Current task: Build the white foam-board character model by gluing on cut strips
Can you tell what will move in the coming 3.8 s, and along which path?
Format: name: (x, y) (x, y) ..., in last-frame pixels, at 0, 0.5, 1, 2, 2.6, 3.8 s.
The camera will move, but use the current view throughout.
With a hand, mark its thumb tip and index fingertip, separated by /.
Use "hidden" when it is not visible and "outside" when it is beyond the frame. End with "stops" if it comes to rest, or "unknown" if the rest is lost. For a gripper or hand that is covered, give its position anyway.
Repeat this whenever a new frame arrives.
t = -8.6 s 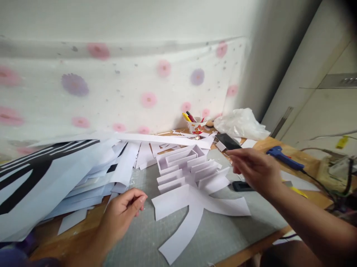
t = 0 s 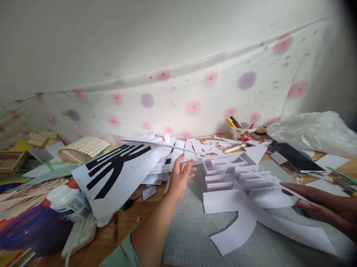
long white foam-board strip: hidden hidden (253, 169) (198, 170) (182, 157) (181, 156)
white sheet with black printed character: (114, 172) (117, 169) (131, 155) (164, 141) stops
left hand: (189, 163)/(185, 157) (134, 193)/(142, 169) (140, 159)/(146, 154) (193, 168)/(195, 168) (181, 158)/(181, 155) (178, 156)/(178, 156)

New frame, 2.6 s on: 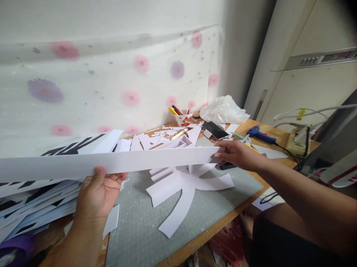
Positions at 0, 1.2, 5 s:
long white foam-board strip: (100, 164) (100, 162) outside
right hand: (213, 155)/(214, 156) (212, 151)/(209, 128) (190, 234)/(179, 226)

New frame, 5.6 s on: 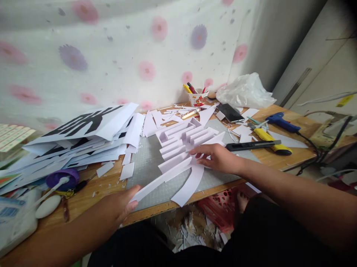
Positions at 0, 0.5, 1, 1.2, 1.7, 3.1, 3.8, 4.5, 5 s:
long white foam-board strip: (137, 197) (135, 197) (138, 194) (138, 193) (143, 189) (147, 187) stops
black utility knife: (252, 145) (252, 145) (252, 145) (252, 145) (252, 145) hidden (186, 217) (178, 213) (176, 230)
right hand: (197, 160)/(189, 154) (194, 160)/(189, 163) stops

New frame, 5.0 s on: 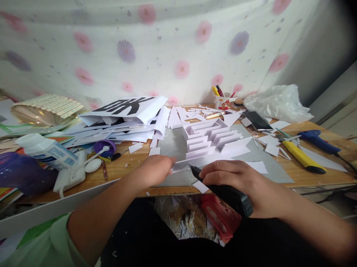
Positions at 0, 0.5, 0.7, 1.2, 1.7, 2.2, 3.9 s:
long white foam-board strip: (174, 168) (166, 173) (164, 179) (158, 231) outside outside (93, 4)
short white foam-board piece: hidden hidden hidden hidden hidden (216, 219) (308, 110)
black utility knife: (222, 191) (247, 160) (251, 155) (260, 156) stops
left hand: (171, 172)/(171, 171) (166, 175)/(163, 176) (163, 182)/(161, 182) (170, 220)/(171, 216) (172, 257)/(176, 234) (180, 254)/(181, 229) (124, 19)/(107, 19)

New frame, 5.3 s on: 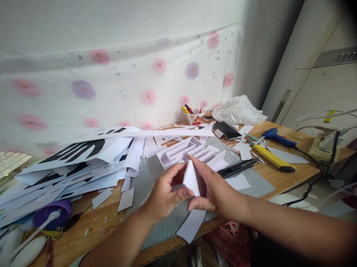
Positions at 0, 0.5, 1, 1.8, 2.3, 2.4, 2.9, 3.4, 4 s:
short white foam-board piece: (191, 178) (161, 179) (166, 174) (173, 179) (171, 174) (171, 175) (164, 167) (172, 172) (163, 166)
black utility knife: (237, 168) (228, 172) (256, 159) (202, 156) (203, 157) (204, 158) (208, 164) (203, 157) (206, 166)
left hand: (193, 191)/(190, 163) (161, 187)/(162, 163) (174, 187)/(169, 161) (181, 193)/(170, 163) (178, 189)/(168, 162) (179, 189)/(168, 163) (171, 182)/(162, 158) (178, 185)/(167, 161) (172, 181)/(162, 158)
right hand: (190, 215)/(188, 155) (232, 166)/(223, 168) (249, 168)/(246, 162) (209, 142)/(210, 150) (210, 144)/(210, 152) (210, 144)/(210, 152) (212, 150)/(213, 156) (210, 145)/(211, 152) (210, 151)/(211, 159)

